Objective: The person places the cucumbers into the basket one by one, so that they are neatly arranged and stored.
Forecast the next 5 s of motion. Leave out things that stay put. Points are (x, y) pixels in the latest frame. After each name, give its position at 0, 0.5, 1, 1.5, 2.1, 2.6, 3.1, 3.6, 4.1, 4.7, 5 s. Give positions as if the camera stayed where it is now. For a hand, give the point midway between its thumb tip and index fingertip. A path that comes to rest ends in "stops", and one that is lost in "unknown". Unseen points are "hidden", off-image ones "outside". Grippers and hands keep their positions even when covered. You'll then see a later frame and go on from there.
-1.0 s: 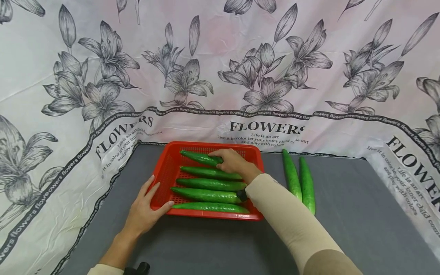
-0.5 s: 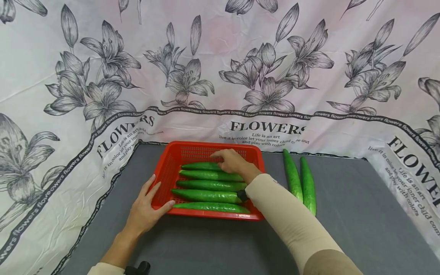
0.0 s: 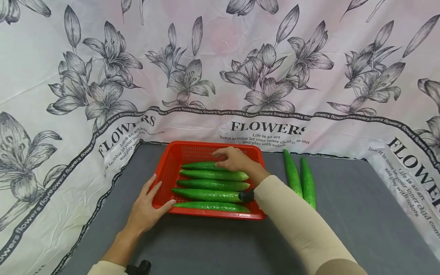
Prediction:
green cucumber: (309, 186) (309, 186) (309, 186) (309, 186) (309, 186) (309, 186) (309, 186) (309, 186) (309, 186) (330, 201) (331, 203)
right hand: (217, 160) (226, 160) (245, 159) (268, 161) (295, 166) (307, 171) (317, 173) (315, 179) (312, 182) (313, 184) (315, 185)

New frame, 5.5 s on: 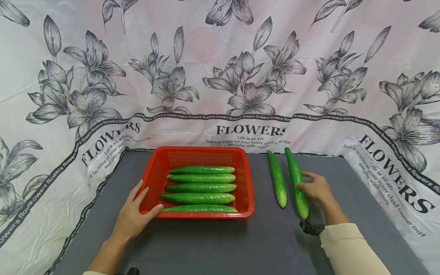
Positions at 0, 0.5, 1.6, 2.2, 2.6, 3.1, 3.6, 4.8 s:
green cucumber: (298, 183) (297, 174) (273, 159) (244, 155) (218, 158) (204, 166) (201, 172) (201, 189)
right hand: (301, 179) (300, 170) (279, 158) (251, 155) (231, 159) (215, 166) (210, 171) (208, 186)

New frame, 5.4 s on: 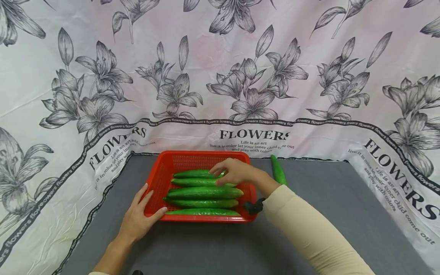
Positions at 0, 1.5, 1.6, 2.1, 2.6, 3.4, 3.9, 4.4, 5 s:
green cucumber: (279, 174) (279, 174) (279, 174) (279, 174) (279, 174) (283, 184) (283, 183) (286, 184) (291, 181)
right hand: (216, 178) (282, 165) (284, 165) (286, 171) (286, 173) (283, 177) (284, 179) (287, 180) (291, 178)

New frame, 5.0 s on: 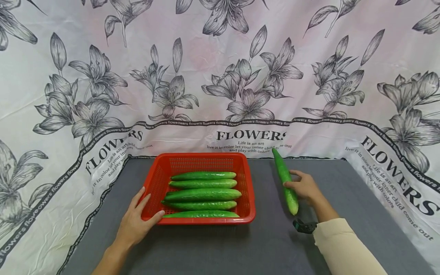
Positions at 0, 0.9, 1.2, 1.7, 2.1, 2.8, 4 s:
green cucumber: (286, 181) (277, 164) (271, 159) (251, 154) (228, 153) (203, 163) (200, 183)
right hand: (288, 177) (281, 162) (276, 158) (260, 156) (241, 156) (216, 164) (208, 182)

